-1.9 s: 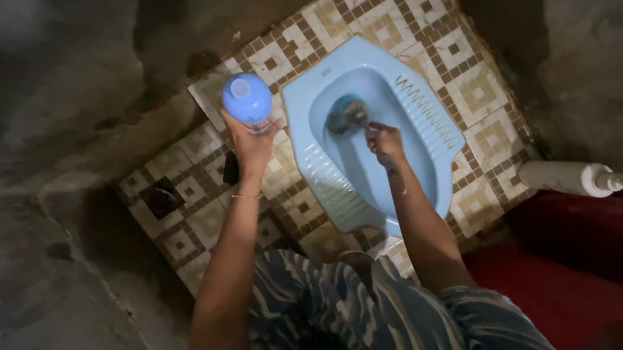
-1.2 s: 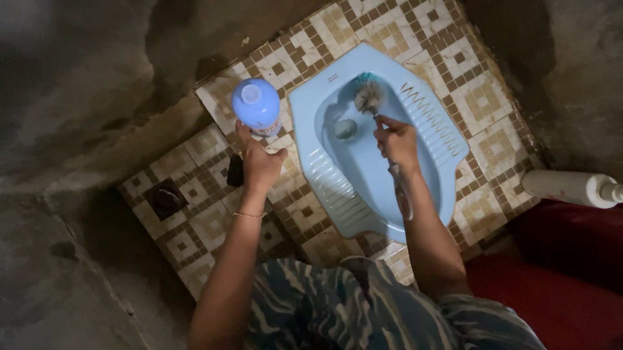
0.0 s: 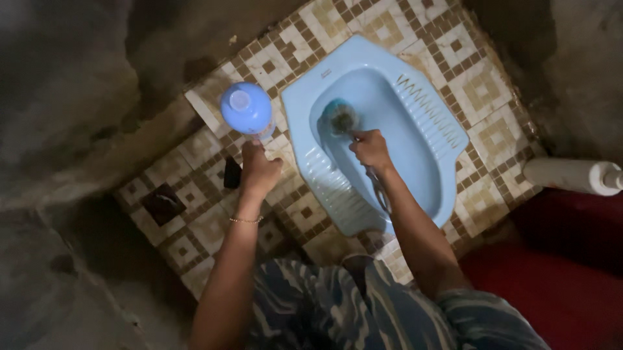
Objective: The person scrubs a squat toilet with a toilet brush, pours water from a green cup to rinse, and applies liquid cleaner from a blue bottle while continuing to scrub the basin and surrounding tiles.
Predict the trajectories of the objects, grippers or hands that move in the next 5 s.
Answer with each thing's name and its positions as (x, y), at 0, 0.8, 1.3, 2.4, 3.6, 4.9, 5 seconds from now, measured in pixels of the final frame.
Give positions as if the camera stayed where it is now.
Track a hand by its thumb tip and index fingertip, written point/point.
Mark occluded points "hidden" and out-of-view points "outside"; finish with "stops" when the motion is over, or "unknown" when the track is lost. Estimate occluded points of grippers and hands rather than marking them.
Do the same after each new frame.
right hand: (353, 144)/(350, 138) (349, 149)/(345, 139) (349, 154)/(346, 148) (352, 132)/(350, 127) (354, 134)/(349, 127) (340, 147)/(342, 150) (342, 143)/(342, 145)

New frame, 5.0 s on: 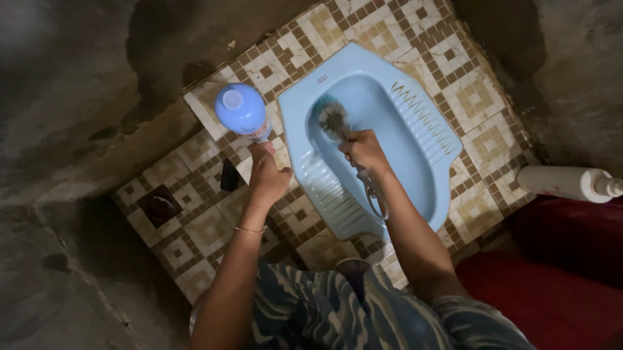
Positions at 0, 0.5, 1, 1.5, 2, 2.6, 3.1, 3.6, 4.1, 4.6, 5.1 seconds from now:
toilet brush: (351, 150) (377, 132) (401, 130) (386, 138) (410, 143) (393, 152) (379, 132) (360, 125) (346, 118) (362, 109) (351, 126)
left hand: (289, 167)/(271, 146) (295, 172)/(280, 149) (295, 173)/(283, 154) (301, 171)/(285, 150) (298, 172)/(284, 148) (301, 173)/(287, 151) (304, 171)/(292, 147) (302, 171)/(296, 148) stops
right hand: (344, 147)/(344, 149) (373, 126)/(373, 119) (398, 120)/(398, 122) (384, 129)/(384, 128) (406, 135)/(407, 136) (391, 141)/(388, 136) (388, 126)/(370, 124) (367, 122)/(371, 124) (343, 114)/(347, 111) (366, 93)/(373, 97) (353, 132)/(354, 127)

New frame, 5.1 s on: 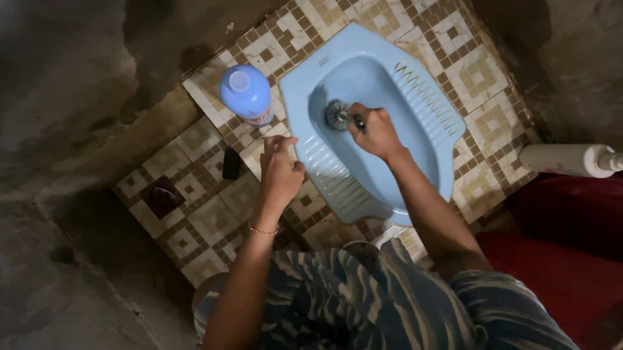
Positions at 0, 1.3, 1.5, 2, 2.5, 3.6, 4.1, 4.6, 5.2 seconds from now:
toilet brush: (348, 118) (366, 107) (374, 104) (353, 112) (344, 97) (325, 108) (335, 109) (348, 98) (342, 102)
right hand: (350, 124)/(351, 119) (383, 100)/(375, 101) (391, 95)/(383, 94) (362, 109)/(355, 111) (342, 94)/(345, 89) (329, 103)/(319, 93) (337, 110)/(334, 102) (354, 96)/(349, 94) (341, 97)/(343, 96)

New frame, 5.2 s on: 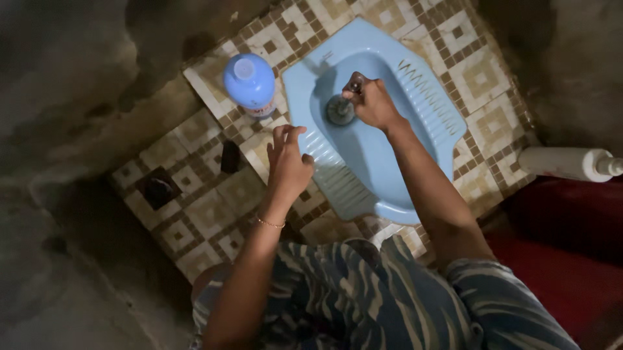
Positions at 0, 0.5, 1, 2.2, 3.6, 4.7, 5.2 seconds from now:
toilet brush: (348, 98) (350, 116) (353, 119) (372, 88) (346, 123) (359, 110) (349, 132)
left hand: (306, 157)/(302, 130) (308, 158)/(304, 131) (308, 159)/(304, 131) (301, 161)/(299, 134) (308, 159)/(305, 134) (305, 158)/(303, 132) (369, 158)/(360, 140)
right hand: (347, 94)/(349, 92) (351, 117)/(355, 115) (357, 122)/(360, 118) (384, 71)/(380, 80) (345, 131)/(347, 128) (365, 106)/(365, 105) (352, 156)/(353, 135)

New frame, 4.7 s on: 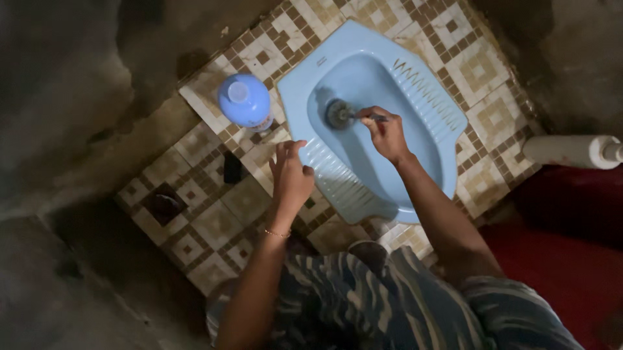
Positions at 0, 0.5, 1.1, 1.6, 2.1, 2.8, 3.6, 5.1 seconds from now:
toilet brush: (357, 116) (348, 138) (335, 145) (336, 142) (309, 112) (309, 112) (309, 112) (329, 135)
green plastic dipper cup: hidden hidden (605, 328) (605, 328) (605, 328) (547, 272) (543, 266) (425, 167)
left hand: (306, 170)/(303, 145) (369, 166)/(359, 149) (335, 167)/(332, 161) (346, 161)/(337, 164) (445, 195)/(444, 157) (587, 249)/(577, 236) outside (331, 157)/(326, 158)
right hand: (362, 114)/(362, 112) (353, 162)/(352, 142) (348, 202)/(340, 186) (372, 217)/(376, 208) (496, 257)/(494, 248) (513, 263)/(509, 256) (537, 283)/(535, 286) (415, 208)/(415, 206)

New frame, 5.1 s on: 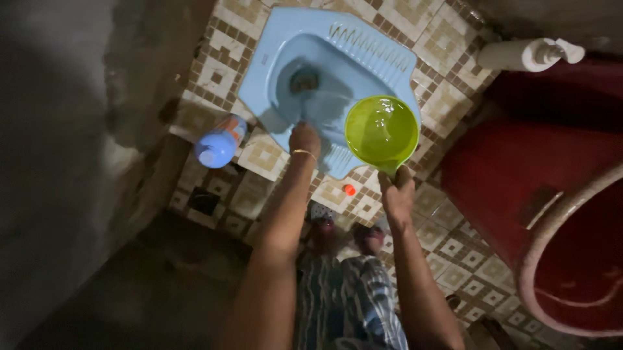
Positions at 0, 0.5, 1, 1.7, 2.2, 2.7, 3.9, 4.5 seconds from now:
toilet brush: (304, 109) (309, 111) (294, 101) (300, 100) (298, 106) (324, 112) (302, 105) (305, 105)
green plastic dipper cup: (382, 132) (397, 140) (402, 135) (408, 147) (412, 146) (405, 154) (378, 111) (389, 124)
left hand: (314, 128)/(311, 130) (321, 122)/(325, 127) (291, 115)/(289, 112) (308, 110)/(307, 115) (296, 125)/(294, 127) (342, 134)/(338, 129) (300, 127)/(304, 130) (297, 119)/(296, 121)
right hand: (384, 172)/(388, 167) (392, 178)/(392, 171) (398, 175)/(396, 174) (402, 183)/(398, 181) (402, 183)/(398, 183) (401, 187)/(398, 189) (375, 158)/(377, 152) (384, 166)/(382, 163)

